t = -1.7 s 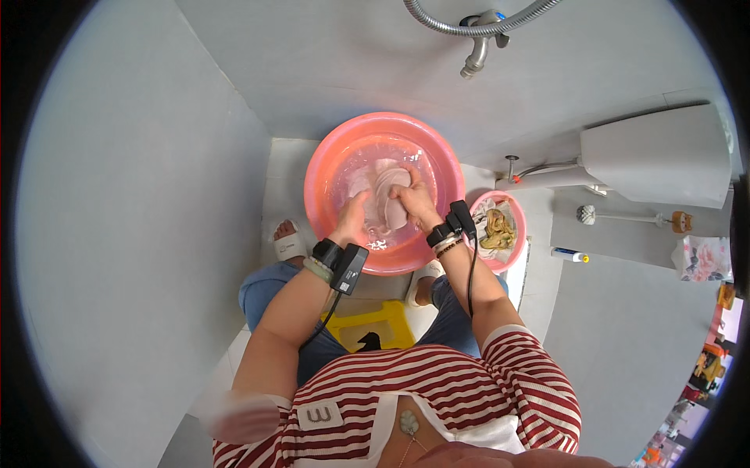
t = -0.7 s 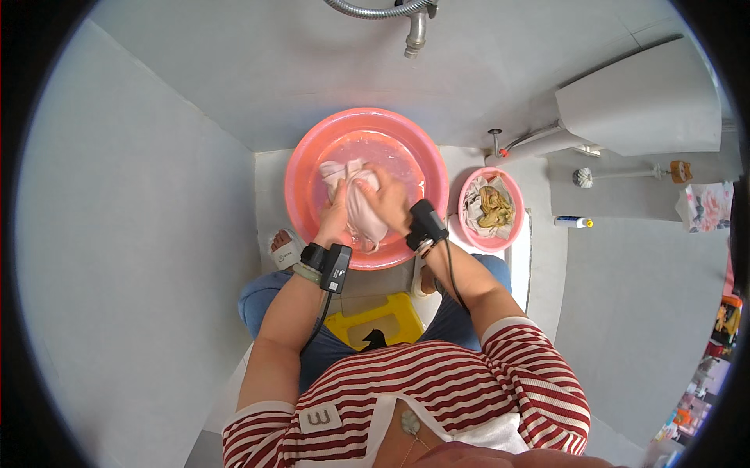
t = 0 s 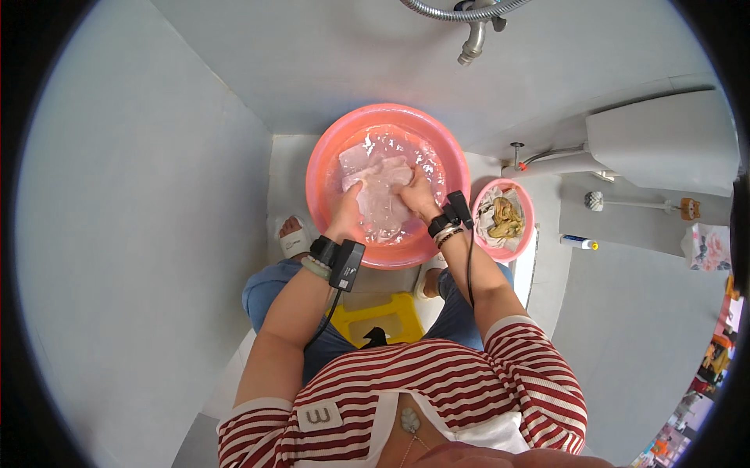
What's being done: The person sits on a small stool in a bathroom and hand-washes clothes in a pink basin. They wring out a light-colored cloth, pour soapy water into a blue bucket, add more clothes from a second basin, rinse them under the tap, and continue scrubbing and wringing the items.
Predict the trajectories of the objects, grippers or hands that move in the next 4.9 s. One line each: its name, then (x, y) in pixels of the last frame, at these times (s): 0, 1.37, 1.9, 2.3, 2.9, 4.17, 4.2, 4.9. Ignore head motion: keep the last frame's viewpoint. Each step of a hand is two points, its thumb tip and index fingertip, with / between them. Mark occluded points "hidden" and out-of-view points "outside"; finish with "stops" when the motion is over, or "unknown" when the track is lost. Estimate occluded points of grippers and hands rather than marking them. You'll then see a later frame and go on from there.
pale pink bra: (380, 190) (360, 188) (368, 183) (380, 203) (366, 203) (364, 197) (365, 198) (363, 174)
left hand: (357, 179)/(358, 190) (349, 187)/(349, 194) (354, 176)/(348, 190) (365, 166)/(386, 169) (368, 179)/(385, 183) (388, 216)/(387, 196) (391, 217)/(390, 196) (395, 214)/(391, 187)
right hand: (392, 189)/(405, 162) (382, 182)/(399, 155) (384, 183)/(392, 156) (414, 201)/(398, 176) (405, 202)/(387, 175) (384, 195)/(377, 181) (383, 193)/(376, 177) (375, 175)/(382, 159)

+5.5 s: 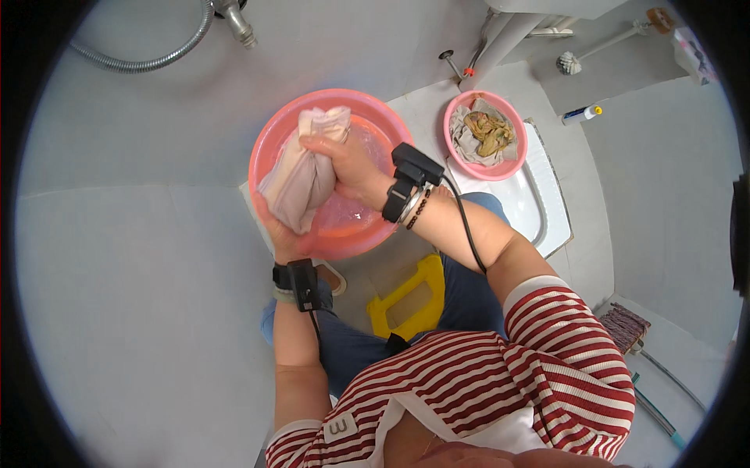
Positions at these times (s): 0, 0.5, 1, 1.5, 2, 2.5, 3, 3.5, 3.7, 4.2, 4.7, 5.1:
pale pink bra: (305, 171) (308, 184) (313, 185) (326, 164) (405, 148) (481, 139) stops
left hand: (255, 190)/(287, 163) (287, 196)/(292, 174) (343, 203)/(321, 168) (336, 188)/(307, 164) (296, 178)/(270, 165) (283, 179)/(264, 170) (266, 188)/(254, 183) (266, 192)/(255, 189) (264, 198)/(255, 197) (263, 203)/(264, 201) (270, 204)/(273, 201) (267, 205)/(271, 202)
right hand: (305, 140)/(301, 129) (296, 172)/(290, 156) (298, 182)/(299, 161) (317, 150)/(325, 129) (500, 85)/(518, 74) (373, 148)/(376, 123) (371, 160)/(382, 134) (361, 138)/(362, 122) (400, 115)/(408, 102) (410, 132)/(415, 124) stops

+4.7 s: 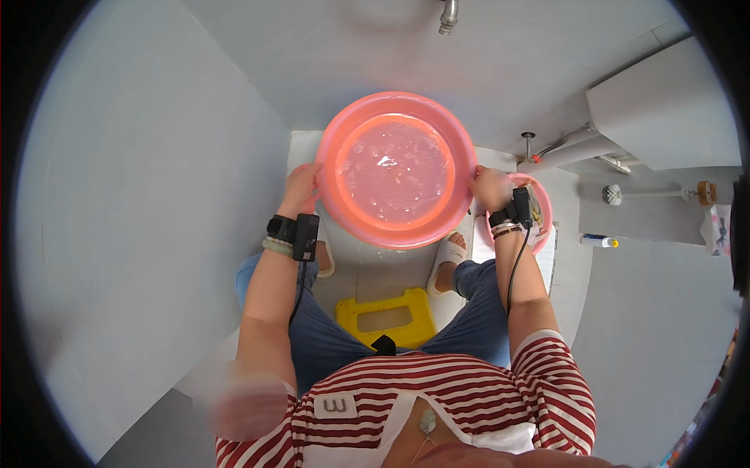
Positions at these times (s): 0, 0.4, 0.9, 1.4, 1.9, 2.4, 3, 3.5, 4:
right hand: (469, 179)/(473, 175) (467, 180)/(476, 174) (467, 179)/(478, 171) (467, 179)/(479, 171) (467, 179)/(479, 171) (468, 178)/(479, 171) (466, 178)/(481, 171) (461, 183)/(477, 178) (454, 188)/(472, 180)

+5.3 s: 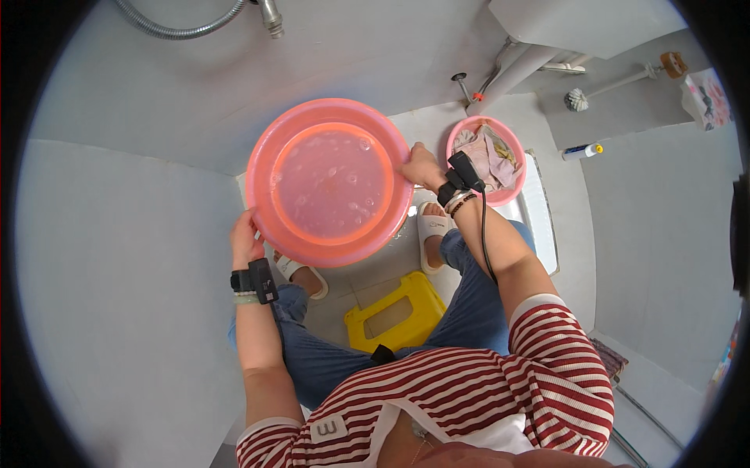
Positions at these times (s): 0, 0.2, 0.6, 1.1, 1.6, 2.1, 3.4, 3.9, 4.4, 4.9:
large pink basin: (329, 183) (328, 183) (328, 178) (336, 204) (328, 211) (309, 200) (304, 201) (310, 197) (306, 193) (301, 178)
blue bucket: hidden hidden hidden (390, 261) (381, 263) (367, 244) (397, 218) (406, 211) (400, 212) hidden
left hand: (252, 208)/(254, 209) (252, 209)/(254, 209) (267, 216)/(270, 214) (280, 248)/(282, 241) (279, 252)/(282, 245) (262, 246)/(271, 244) (306, 254)/(316, 254) (320, 252)/(329, 251) (306, 245)/(314, 245) (267, 237)/(262, 225)
right hand: (397, 168)/(414, 154) (396, 168)/(414, 154) (396, 169)/(409, 160) (388, 160)/(392, 162) (377, 162)/(379, 168) (354, 131)/(353, 138) (288, 116)/(290, 99) (295, 106)/(297, 88) (309, 100)/(311, 97) (386, 164)/(384, 145)

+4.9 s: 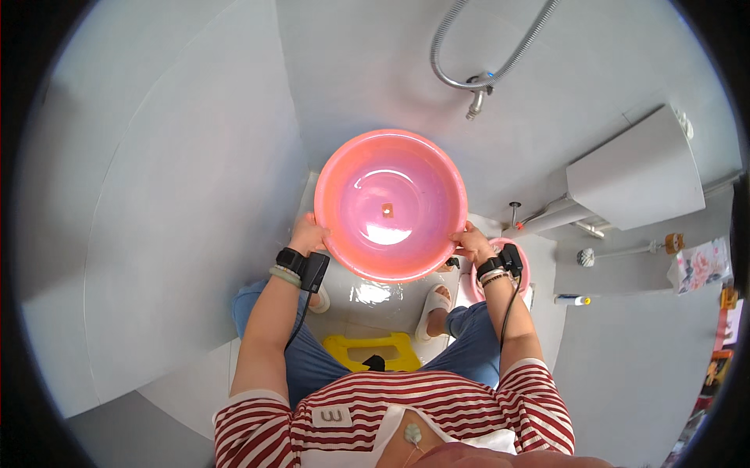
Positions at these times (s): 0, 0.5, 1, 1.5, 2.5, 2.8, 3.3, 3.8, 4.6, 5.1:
pale pink bra: (514, 260) (514, 260) (514, 260) (514, 260) (486, 274) (480, 277) (531, 274) (471, 195) (392, 215) (392, 215)
large pink basin: (390, 205) (404, 221) stops
light grey garment: hidden hidden (492, 260) (492, 260) (492, 260) (492, 260) (492, 260) (492, 260) (475, 267) (502, 281)
yellow patterned cloth: (517, 270) (517, 270) (517, 270) (517, 270) (517, 270) (517, 270) (517, 270) (517, 270) (517, 270) (501, 261)
left hand: (331, 227)/(331, 217) (344, 237)/(343, 228) (354, 209)/(331, 194) (347, 204)/(328, 192) (296, 189)/(282, 186) (299, 188)/(286, 187) (307, 188)/(297, 185) (328, 183)/(320, 177) (304, 181)/(293, 178) (310, 182)/(301, 179)
right hand: (448, 233)/(451, 221) (458, 231)/(465, 223) (481, 96)/(493, 82) (490, 95)/(489, 78) (499, 283)/(506, 286) (474, 272)/(492, 261) (545, 272)/(548, 268) (539, 217)/(546, 196) (473, 267)/(493, 261) (509, 283)/(512, 280)

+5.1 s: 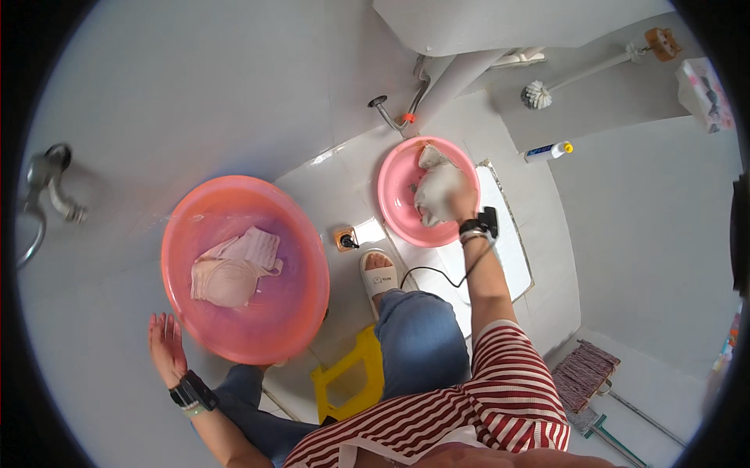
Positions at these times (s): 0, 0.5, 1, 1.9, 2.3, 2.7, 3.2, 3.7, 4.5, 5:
light grey garment: (438, 190) (532, 162) (207, 256) (210, 286) (210, 286) (232, 269) (227, 286) (227, 286) (228, 275) (206, 303)
yellow patterned cloth: (397, 215) (326, 270) (219, 354) (260, 294) stops
metal tap handle: hidden hidden (56, 161) (47, 172) (41, 182) stops
left hand: (153, 323)/(153, 314) (155, 313)/(153, 302) (152, 323)/(150, 309) (160, 319)/(160, 300) (179, 305)/(176, 285) (241, 296)/(237, 277) (176, 315)/(171, 294) (161, 311)/(167, 294) (168, 304)/(176, 286) (149, 313)/(156, 294)
right hand: (447, 188)/(449, 181) (577, 169)/(581, 118) (229, 268)/(209, 206) (74, 138)/(82, 109) (220, 241)/(224, 186) (254, 277)/(257, 239) (220, 188)/(214, 190) (195, 187)/(189, 184) (266, 316)/(242, 275) (226, 283)/(207, 258)

